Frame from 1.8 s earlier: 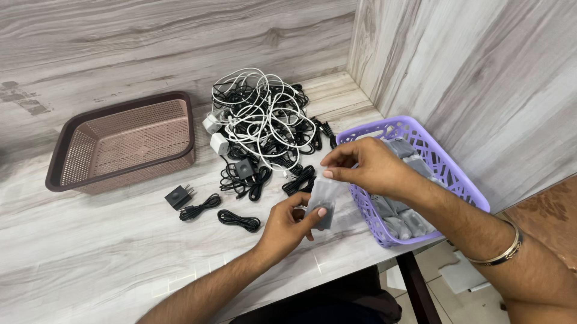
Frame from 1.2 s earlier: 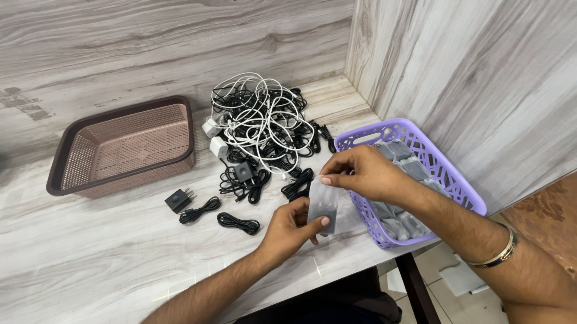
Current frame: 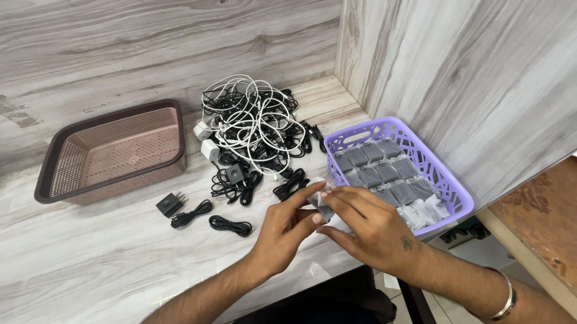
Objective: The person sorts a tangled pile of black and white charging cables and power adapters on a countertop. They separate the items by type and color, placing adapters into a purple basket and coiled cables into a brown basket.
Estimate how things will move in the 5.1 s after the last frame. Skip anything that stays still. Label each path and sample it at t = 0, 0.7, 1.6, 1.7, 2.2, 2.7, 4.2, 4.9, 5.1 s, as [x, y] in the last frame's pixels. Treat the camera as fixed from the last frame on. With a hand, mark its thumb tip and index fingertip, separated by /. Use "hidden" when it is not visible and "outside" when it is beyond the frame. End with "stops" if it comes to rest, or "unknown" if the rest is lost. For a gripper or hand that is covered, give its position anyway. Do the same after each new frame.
black adapter in translucent wrapper: [323, 204] [352, 147] hidden hidden hidden hidden [341, 160] stops
white power adapter: [203, 131] [203, 131] [203, 131] [203, 131] [194, 134] [202, 132] [354, 149] stops
white power adapter: [210, 149] [210, 149] [207, 146] [204, 149] [207, 155] [204, 156] [327, 191] [352, 171] [367, 163]
left hand: [319, 218]/[323, 185] [309, 155]/[298, 131] [221, 154]/[209, 136] [219, 155]/[213, 142] [215, 159]/[206, 145] [210, 155]/[200, 147] [331, 196]/[331, 179] [353, 187]/[352, 136] [360, 177]/[374, 128]
right hand: [322, 230]/[324, 194] [364, 140]/[361, 137] [318, 143]/[323, 141] [290, 142]/[292, 138] [207, 138]/[194, 129] [207, 152]/[200, 126] [360, 159]/[365, 148] [361, 178]/[352, 156] [371, 168]/[368, 149]

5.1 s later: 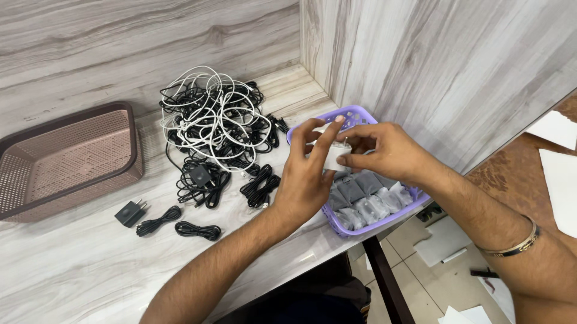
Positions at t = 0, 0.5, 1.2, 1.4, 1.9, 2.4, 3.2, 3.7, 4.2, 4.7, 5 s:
white power adapter: [336, 157] [344, 131] stops
black power adapter: [199, 176] [199, 176] [199, 176] [201, 179] [201, 173] [290, 107] [357, 131] [366, 127] stops
black power adapter: [129, 214] [129, 214] [129, 214] [134, 211] [145, 205] [151, 198] [317, 199] [328, 171] [322, 169] [258, 84] [258, 84]
left hand: [331, 172]/[339, 120] [311, 162]/[312, 130] [193, 201]/[192, 182] [156, 215]/[151, 191] [147, 209]/[140, 205] [168, 197]/[144, 189] [331, 214]/[322, 182] [333, 191]/[330, 130] [324, 180]/[331, 127] [282, 131]/[288, 113] [293, 147]/[298, 132]
right hand: [342, 161]/[338, 141] [360, 136]/[353, 122] [261, 162]/[254, 151] [209, 194]/[197, 182] [217, 194]/[197, 172] [281, 120]/[287, 88] [368, 132]/[353, 120] [345, 159]/[340, 146] [341, 177]/[337, 165] [366, 245]/[369, 216] [371, 238]/[365, 224]

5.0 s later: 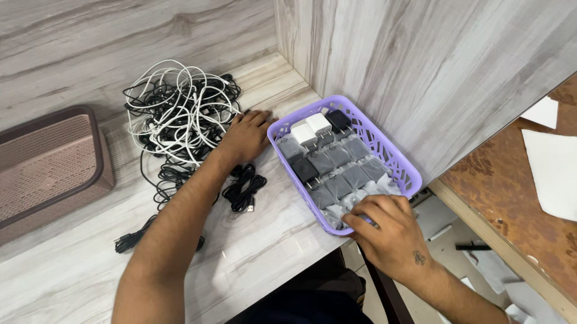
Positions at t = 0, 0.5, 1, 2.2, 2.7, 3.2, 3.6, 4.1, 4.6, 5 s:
purple plastic basket: [342, 165] [292, 89] [265, 68] [259, 63] stops
brown perforated basket: [41, 173] [41, 173] [41, 173] [245, 120] [326, 169] [319, 156] stops
coiled black cable: [263, 118] [263, 118] [263, 118] [263, 118] [263, 118] [263, 118] [263, 118] [219, 157] [205, 177] [265, 138]
coiled black cable: [238, 182] [238, 182] [238, 182] [238, 182] [238, 182] [219, 189] [206, 194] [176, 188] [169, 186] [226, 174]
left hand: [272, 136]/[275, 119] [232, 163]/[240, 141] [111, 187]/[114, 160] [304, 212]/[306, 197] [298, 248]/[315, 246] [225, 211]/[242, 199] [208, 210]/[194, 191] [171, 198]/[173, 187] [166, 193]/[167, 182] [225, 175]/[230, 168]
right hand: [354, 231]/[347, 218] [293, 140]/[298, 131] [261, 104]/[261, 87] [322, 164]/[333, 109] [351, 245]/[378, 211] [294, 228]/[292, 209] [236, 209]/[219, 204] [233, 194]/[225, 186] [203, 183]/[208, 167] [258, 138]/[267, 127]

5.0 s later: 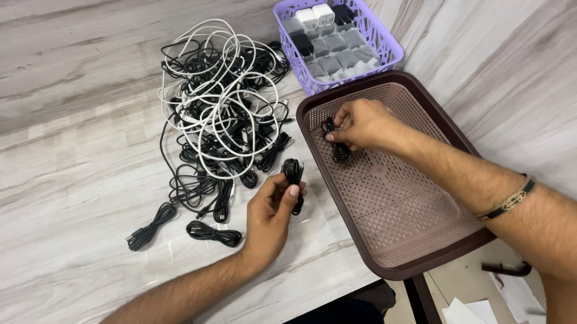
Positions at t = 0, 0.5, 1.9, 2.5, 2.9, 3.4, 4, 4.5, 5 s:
coiled black cable: [335, 140] [321, 142] [336, 184] stops
coiled black cable: [293, 184] [297, 188] [332, 155] [356, 198] stops
coiled black cable: hidden hidden [290, 184] [354, 169] [357, 123] [344, 151] stops
coiled black cable: [214, 234] [214, 234] [214, 234] [214, 234] [214, 234] [217, 241] [312, 197] [377, 123] [354, 138]
left hand: [296, 187]/[299, 177] [303, 197]/[301, 186] [297, 215]/[286, 184] [338, 208]/[333, 184] [292, 220]/[294, 202] [210, 275]/[219, 244] [312, 219]/[313, 192] [213, 218]/[202, 214] [233, 228]/[202, 213]
right hand: [330, 141]/[340, 128] [326, 151]/[322, 139] [340, 149]/[333, 135] [343, 211]/[337, 200] [353, 148]/[366, 131] [347, 163]/[350, 135] [320, 202]/[309, 174] [374, 118]/[381, 110] [358, 144]/[362, 125]

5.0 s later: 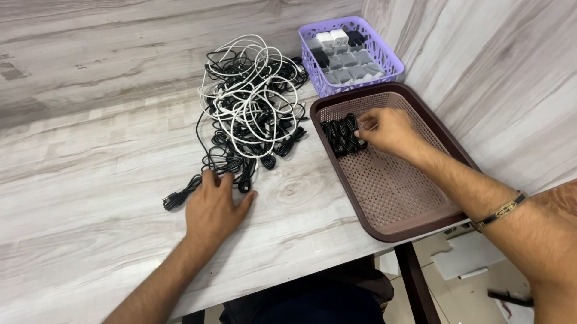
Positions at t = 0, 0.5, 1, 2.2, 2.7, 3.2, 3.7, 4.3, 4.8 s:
coiled black cable: [246, 175] [251, 181] [280, 204] [374, 111] [372, 118] [371, 125] [370, 132] stops
coiled black cable: [181, 193] [181, 193] [181, 193] [196, 187] [274, 187] [362, 129] [375, 124] [376, 128] [378, 132]
coiled black cable: [290, 141] [290, 141] [290, 141] [290, 141] [290, 141] [290, 141] [290, 141] [290, 141] [281, 148]
left hand: [250, 194]/[226, 180] [247, 195]/[246, 176] [271, 212]/[274, 196] [202, 192]/[187, 198] [276, 178]/[269, 171] [346, 136]/[337, 117] [339, 192]/[339, 159] [327, 189]/[333, 160] [262, 192]/[265, 176]
right hand: [357, 135]/[362, 121] [307, 197]/[307, 173] [291, 218]/[291, 197] [372, 125]/[388, 119] [345, 142]/[344, 137] [362, 140]/[373, 141] [369, 133]/[376, 121] [384, 129]/[382, 120] [309, 150]/[296, 149]

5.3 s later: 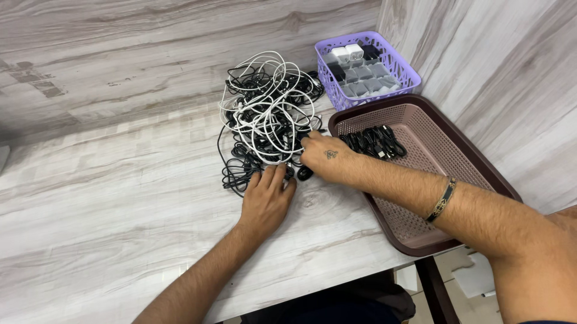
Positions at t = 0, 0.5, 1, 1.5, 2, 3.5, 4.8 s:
coiled black cable: [307, 168] [309, 170] [418, 112] [408, 137] [405, 136] [412, 138] [412, 138]
coiled black cable: [287, 172] [293, 170] [300, 168] [328, 201] [324, 202] [337, 224] [417, 136]
left hand: [285, 190]/[287, 179] [283, 179]/[291, 159] [293, 177]/[301, 168] [322, 209]/[324, 196] [326, 206]/[323, 195] [338, 232]/[331, 208] [330, 216]/[331, 200]
right hand: [320, 163]/[314, 161] [323, 176]/[313, 159] [418, 121]/[428, 109] [404, 142]/[403, 129] [404, 142]/[400, 127] [349, 230]/[349, 218] [426, 141]/[415, 135]

